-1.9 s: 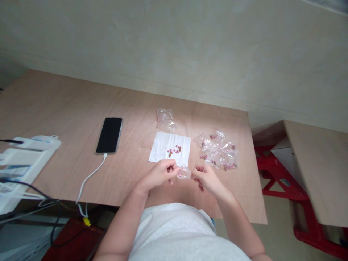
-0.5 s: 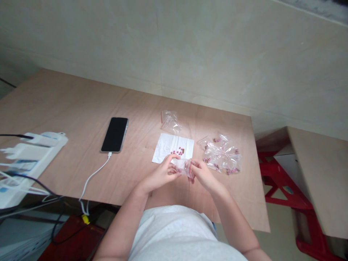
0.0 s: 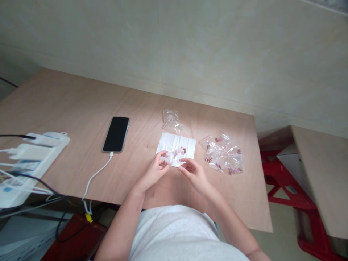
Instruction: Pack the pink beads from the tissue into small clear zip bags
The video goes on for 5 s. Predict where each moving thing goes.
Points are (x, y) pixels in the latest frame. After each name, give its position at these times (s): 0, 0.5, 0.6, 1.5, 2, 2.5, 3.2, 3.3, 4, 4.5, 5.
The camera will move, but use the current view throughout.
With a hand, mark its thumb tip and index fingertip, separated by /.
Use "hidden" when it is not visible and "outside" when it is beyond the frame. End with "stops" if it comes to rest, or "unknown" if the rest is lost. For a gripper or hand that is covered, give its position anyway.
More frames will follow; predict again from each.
small clear zip bag: (173, 158) (172, 156) (172, 156) (174, 154) (175, 154) (180, 165) (186, 172) (188, 174) (188, 180) (187, 179) (187, 171)
left hand: (171, 165)/(168, 154) (168, 165)/(165, 151) (168, 164)/(166, 151) (172, 161)/(172, 150) (173, 160)/(173, 150) (170, 160)/(169, 152) (182, 167)/(181, 168) (181, 166)/(181, 167) (187, 166)/(185, 172) (186, 164)/(183, 171) (180, 163)/(176, 168)
right hand: (181, 168)/(180, 162) (182, 158)/(182, 160) (181, 158)/(182, 160) (181, 158)/(181, 161) (184, 158)/(183, 158) (193, 161)/(198, 155) (197, 161)/(197, 163) (196, 162)/(198, 164) (188, 165)/(189, 165) (189, 164)/(190, 165) (194, 158)/(194, 163)

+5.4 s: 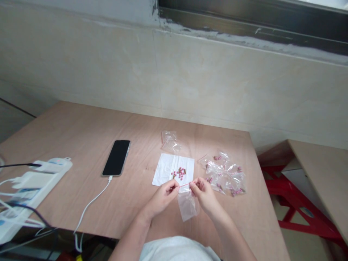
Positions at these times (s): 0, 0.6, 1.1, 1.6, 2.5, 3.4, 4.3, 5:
small clear zip bag: (188, 203) (186, 199) (178, 144) (170, 144) (170, 144) hidden hidden hidden
small clear zip bag: hidden (213, 176) (214, 173) (216, 177) (218, 182) (178, 203) (177, 205) (172, 190)
left hand: (181, 188)/(178, 194) (179, 187)/(179, 190) (168, 156)/(168, 155) (168, 172)/(169, 172) (179, 190)/(182, 194) (179, 198)/(177, 203) (177, 202)/(173, 204) (173, 198)/(176, 184)
right hand: (190, 182)/(193, 187) (192, 183)/(195, 187) (208, 173)/(212, 167) (220, 179)/(219, 170) (219, 181)/(216, 173) (186, 203)/(178, 198) (174, 199)/(179, 203) (175, 195)/(176, 198)

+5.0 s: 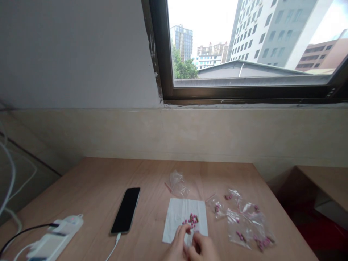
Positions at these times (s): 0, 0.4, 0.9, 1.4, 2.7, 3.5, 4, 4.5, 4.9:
small clear zip bag: (189, 239) (193, 245) (190, 246) (181, 220) (181, 221) (178, 215) (177, 215) (176, 210) (178, 212)
left hand: (191, 253)/(192, 234) (188, 246)/(196, 244) outside/(195, 228) (179, 227)/(178, 213) (175, 219)/(174, 210) (171, 215)/(171, 211) (168, 215)/(169, 213) (168, 212)/(168, 209) (171, 215)/(168, 211)
right hand: (193, 249)/(195, 253) (195, 250)/(195, 257) (191, 235)/(194, 243) (190, 224)/(189, 219) (189, 222)/(192, 225) (206, 179)/(207, 178) (199, 160)/(201, 161) (196, 165)/(198, 162) (196, 211)/(196, 213)

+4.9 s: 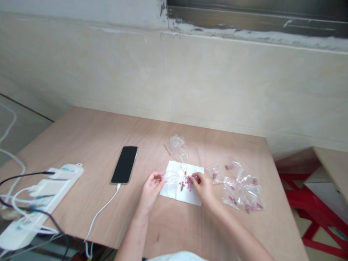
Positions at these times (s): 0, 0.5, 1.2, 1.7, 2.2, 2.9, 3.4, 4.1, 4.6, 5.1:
small clear zip bag: (173, 178) (177, 182) (178, 181) (179, 182) (177, 184) (195, 204) (196, 207) (201, 213) (202, 224) (204, 214)
left hand: (165, 181)/(162, 176) (170, 184)/(166, 176) (170, 185)/(170, 174) (174, 189)/(174, 177) (173, 188)/(173, 177) (186, 186)/(187, 184) (191, 191)/(191, 193) (195, 195)/(191, 203) (198, 196)/(195, 206) (191, 195)/(188, 201)
right hand: (191, 177)/(191, 178) (192, 179)/(189, 180) (184, 188)/(183, 185) (185, 186)/(186, 192) (183, 187)/(183, 191) (205, 191)/(204, 180) (201, 190)/(200, 189) (197, 195)/(200, 194) (197, 198)/(202, 199) (207, 192)/(207, 196)

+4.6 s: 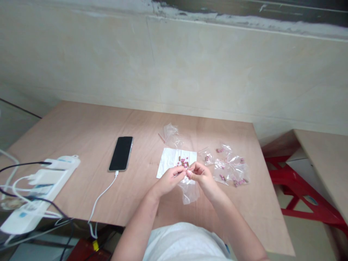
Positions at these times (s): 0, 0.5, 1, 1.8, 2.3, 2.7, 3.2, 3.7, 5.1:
small clear zip bag: (190, 189) (192, 183) (177, 145) (173, 138) (173, 138) hidden hidden hidden hidden
small clear zip bag: (206, 156) (206, 156) (206, 154) (185, 174) (183, 179) (183, 185) (181, 181) (179, 177) (167, 172)
left hand: (188, 172)/(186, 180) (182, 172)/(180, 177) (170, 150)/(172, 153) (186, 171)/(186, 174) (182, 176)/(180, 182) (186, 185)/(182, 189) (181, 178)/(175, 182) (175, 178)/(182, 169) (166, 176)/(164, 165)
right hand: (187, 172)/(191, 174) (196, 167)/(196, 171) (201, 154)/(203, 150) (188, 179)/(183, 165) (188, 179)/(186, 177) (181, 180)/(184, 187) (189, 181)/(193, 186) (186, 185)/(188, 191) (174, 172)/(176, 173)

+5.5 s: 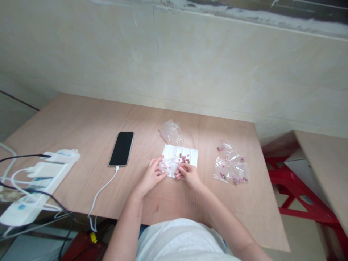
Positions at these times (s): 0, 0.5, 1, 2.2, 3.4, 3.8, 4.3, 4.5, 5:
small clear zip bag: (169, 167) (171, 165) (173, 162) (191, 180) (194, 185) (193, 189) (192, 181) (191, 178) (177, 129)
left hand: (167, 172)/(165, 158) (165, 165)/(165, 155) (168, 169)/(164, 156) (188, 167)/(187, 173) (189, 170)/(186, 177) (193, 173)/(190, 179) (186, 170)/(182, 176) (185, 164)/(182, 170) (177, 148)/(176, 155)
right hand: (178, 167)/(179, 169) (178, 166)/(179, 170) (185, 165)/(186, 163) (195, 165)/(195, 166) (192, 167)/(192, 169) (192, 170)/(197, 175) (199, 165)/(200, 171) (204, 162)/(202, 167) (220, 167)/(220, 157)

